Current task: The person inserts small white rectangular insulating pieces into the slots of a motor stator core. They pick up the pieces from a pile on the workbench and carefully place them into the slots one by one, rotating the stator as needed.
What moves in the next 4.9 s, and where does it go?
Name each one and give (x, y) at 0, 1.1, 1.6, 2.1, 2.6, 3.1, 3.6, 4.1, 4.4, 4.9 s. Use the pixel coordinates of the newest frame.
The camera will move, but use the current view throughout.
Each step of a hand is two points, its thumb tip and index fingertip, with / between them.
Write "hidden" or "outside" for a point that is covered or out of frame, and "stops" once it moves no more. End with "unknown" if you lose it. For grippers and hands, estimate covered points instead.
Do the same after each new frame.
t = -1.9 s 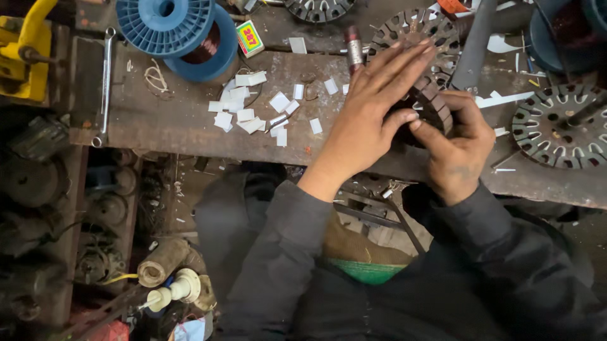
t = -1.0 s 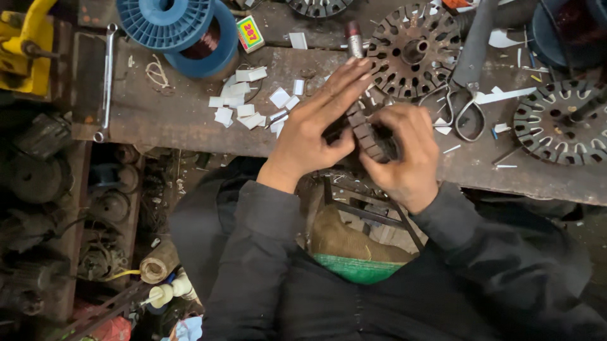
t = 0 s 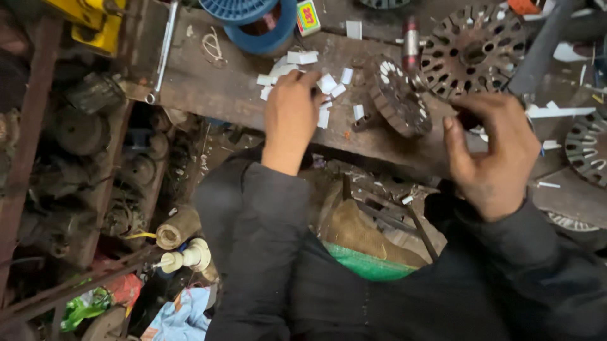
small white insulating piece: hidden hidden hidden hidden hidden hidden hidden hidden (338, 114) (399, 143)
left hand: (324, 96)/(319, 75) (289, 106)/(293, 100) (297, 102)/(301, 92) (290, 101)/(299, 90) (307, 105)/(309, 98) (308, 104)/(310, 100) (317, 109)/(313, 100) (317, 106)/(312, 96) (323, 108)/(316, 99) (381, 147)/(394, 140)
right hand: (451, 117)/(461, 104) (446, 116)/(448, 106) (560, 83)/(567, 74) (478, 123)/(482, 108) (473, 116)/(479, 108) (470, 112)/(475, 106) (472, 112)/(476, 107) (469, 115)/(472, 108) (470, 114)/(472, 108) (414, 153)/(406, 136)

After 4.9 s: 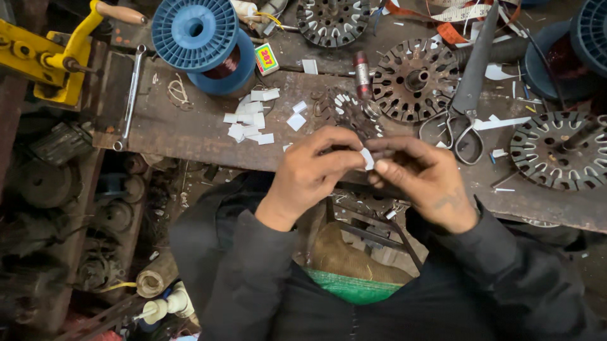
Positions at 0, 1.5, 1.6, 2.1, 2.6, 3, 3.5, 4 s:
slotted metal stator core with shaft: (349, 117) (349, 117) (361, 123) (366, 143) (359, 143) (359, 139) (364, 140) (358, 145)
small white insulating piece: (367, 159) (427, 126) (422, 119) (378, 151) (357, 141) stops
left hand: (351, 164)/(360, 158) (366, 157)/(340, 144) (373, 155)/(344, 142) (342, 140)/(338, 136) (342, 145)/(342, 138) (339, 145)/(340, 141) (338, 146)/(338, 141) (342, 146)/(343, 142)
right hand: (383, 167)/(374, 151) (433, 136)/(438, 118) (431, 128)/(437, 112) (385, 159)/(391, 145) (367, 149)/(373, 136) (363, 153)/(360, 135) (371, 146)/(372, 131) (366, 153)/(367, 140)

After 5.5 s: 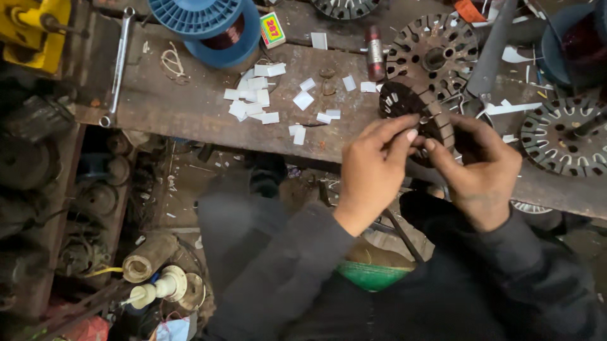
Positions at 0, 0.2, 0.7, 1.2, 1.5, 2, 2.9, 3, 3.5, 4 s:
slotted metal stator core with shaft: (419, 116) (428, 116) (422, 116) (412, 121) (410, 122) (373, 118) (363, 121) (364, 122) (370, 115) (370, 115)
small white insulating piece: hidden hidden hidden hidden hidden hidden hidden hidden (240, 103) (395, 128)
left hand: (408, 133)/(414, 121) (423, 128)/(426, 115) (417, 124)/(419, 115) (402, 124)/(400, 118) (394, 131)/(396, 119) (352, 119)/(359, 112) (238, 93)/(236, 79) (234, 99)/(235, 84) (239, 100)/(233, 89) (377, 147)/(393, 138)
right hand: (428, 143)/(446, 115) (442, 143)/(459, 116) (431, 149)/(448, 118) (419, 157)/(434, 121) (399, 154)/(429, 123) (352, 147)/(381, 112) (375, 134)/(387, 111) (379, 134)/(389, 111) (396, 127)/(403, 114) (394, 155)/(400, 140)

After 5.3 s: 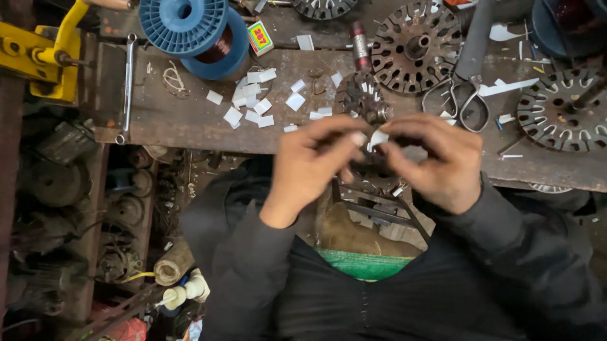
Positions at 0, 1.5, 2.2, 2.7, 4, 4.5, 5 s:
slotted metal stator core with shaft: (363, 106) (356, 108) (411, 98) (398, 105) (361, 100) stops
small white insulating piece: (377, 138) (353, 103) (418, 108) hidden hidden hidden hidden
small white insulating piece: hidden hidden hidden hidden hidden (368, 133) (298, 133)
left hand: (351, 140)/(354, 127) (339, 121)/(343, 111) (407, 117)/(408, 103) (394, 118)/(393, 110) (240, 95)/(235, 88) (352, 150)/(357, 141) (218, 99)/(202, 88)
right hand: (385, 143)/(389, 124) (373, 141)/(365, 113) (428, 131)/(441, 113) (399, 144)/(421, 114) (387, 123)/(395, 105) (376, 147)/(375, 122) (344, 149)/(340, 128)

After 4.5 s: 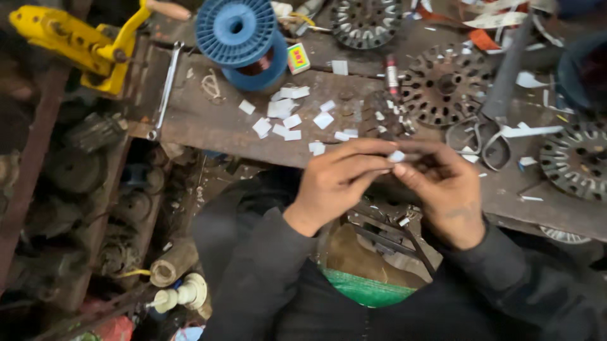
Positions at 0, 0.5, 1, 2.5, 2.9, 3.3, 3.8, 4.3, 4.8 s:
slotted metal stator core with shaft: (389, 120) (389, 120) (389, 120) (389, 120) (389, 120) (397, 129) (401, 131) (399, 129) (448, 122)
small white insulating piece: (396, 156) (335, 146) hidden hidden hidden hidden hidden hidden hidden
small white insulating piece: (247, 107) (247, 107) (254, 101) (413, 189) (422, 144) (415, 143) (404, 142) (404, 140) (451, 141)
left hand: (381, 169)/(389, 162) (256, 107)/(243, 94) (256, 107)/(241, 93) (407, 186)/(413, 181) (385, 167)/(383, 153) (388, 163)/(379, 144) (389, 162)/(383, 145) (383, 156)/(381, 142) (440, 155)/(444, 133)
right hand: (400, 171)/(402, 148) (374, 168)/(376, 147) (417, 164)/(413, 150) (422, 199)/(426, 184) (428, 157)/(430, 142) (421, 158)/(408, 141) (421, 152)/(420, 135) (400, 168)/(409, 143) (455, 166)/(474, 138)

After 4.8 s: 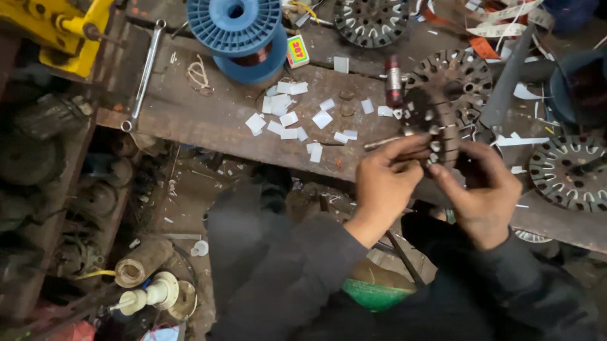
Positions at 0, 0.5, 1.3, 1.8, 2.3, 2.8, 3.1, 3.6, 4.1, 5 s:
slotted metal stator core with shaft: (432, 125) (427, 126) (393, 126) (392, 125) (378, 126) stops
small white insulating piece: (255, 122) (255, 122) (255, 122) (255, 122) (255, 122) (240, 110) (206, 100) stops
small white insulating piece: hidden hidden hidden hidden hidden hidden hidden hidden (250, 94) (410, 168)
left hand: (421, 158)/(426, 135) (420, 144)/(418, 132) (383, 150)/(383, 147) (262, 109)/(254, 87) (224, 100)/(220, 97) (234, 106)/(218, 92) (254, 103)/(252, 86) (256, 107)/(251, 96) (251, 93)/(248, 83) (403, 171)/(404, 153)
right hand: (436, 169)/(454, 142) (426, 174)/(457, 134) (388, 171)/(402, 138) (387, 171)/(404, 139) (408, 151)/(417, 139) (413, 147)/(418, 139) (415, 147)/(418, 137) (421, 147)/(424, 140) (420, 151)/(422, 142) (423, 175)/(433, 163)

